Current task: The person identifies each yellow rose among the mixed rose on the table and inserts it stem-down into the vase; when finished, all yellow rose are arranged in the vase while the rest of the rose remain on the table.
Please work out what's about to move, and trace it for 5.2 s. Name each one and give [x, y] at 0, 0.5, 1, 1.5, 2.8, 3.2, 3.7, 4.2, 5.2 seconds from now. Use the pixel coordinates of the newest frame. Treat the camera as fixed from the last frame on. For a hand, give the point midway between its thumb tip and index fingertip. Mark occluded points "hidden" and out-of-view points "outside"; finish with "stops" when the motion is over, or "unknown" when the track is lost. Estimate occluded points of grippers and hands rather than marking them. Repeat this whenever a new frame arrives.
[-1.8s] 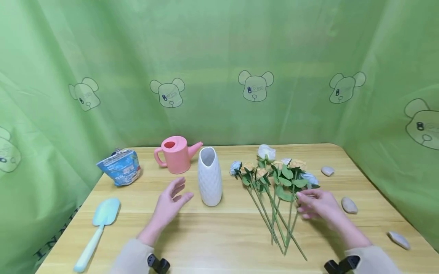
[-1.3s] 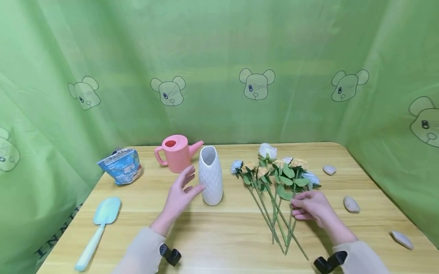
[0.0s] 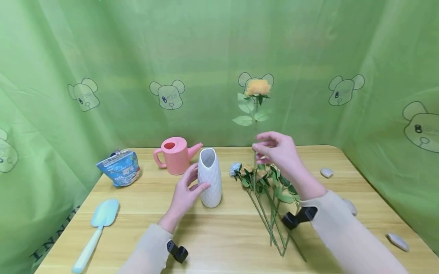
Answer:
yellow rose: [255, 125] [218, 93] [210, 122] [204, 153] stops
yellow rose: [274, 192] [274, 192] [274, 192] [274, 192] [274, 192] [275, 189] [278, 187] [273, 162] [249, 92]
right hand: [264, 143] [226, 118] [222, 140] [236, 163] [285, 192] [281, 193] [287, 188] [282, 169] [252, 110]

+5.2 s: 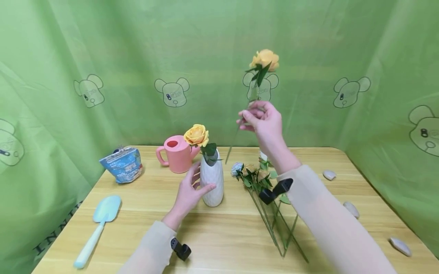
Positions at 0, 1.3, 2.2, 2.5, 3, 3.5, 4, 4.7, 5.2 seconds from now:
yellow rose: [254, 91] [218, 138] [216, 151] stops
yellow rose: [271, 197] [271, 197] [271, 197] [271, 197] [271, 197] [274, 195] [285, 171] [273, 128] [270, 98]
right hand: [256, 109] [234, 148] [273, 173] [279, 187] [285, 196] [286, 196] [294, 175] [278, 132] [273, 103]

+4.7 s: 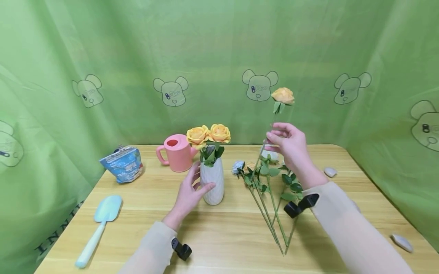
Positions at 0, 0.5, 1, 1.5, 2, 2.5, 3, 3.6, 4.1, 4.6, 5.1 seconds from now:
yellow rose: [273, 126] [269, 95] [251, 91] [244, 92] [249, 84] [235, 101] [223, 127] [215, 134] stops
right hand: [278, 129] [273, 100] [255, 97] [246, 101] [254, 90] [241, 110] [237, 138] [259, 157] [279, 179] [276, 198] [273, 202]

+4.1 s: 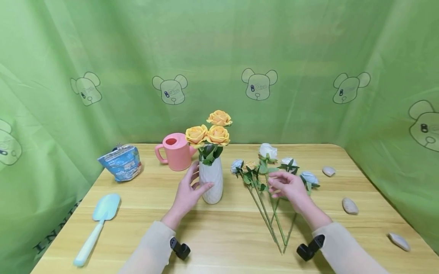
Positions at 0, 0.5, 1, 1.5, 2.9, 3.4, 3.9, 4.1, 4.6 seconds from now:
yellow rose: [259, 191] [259, 191] [258, 192] [262, 187] [266, 136] [270, 106] [254, 95] [251, 102] [244, 119]
right hand: [278, 178] [274, 196] [271, 200] [276, 194] [274, 148] [264, 120] [252, 112] [248, 118] [241, 135]

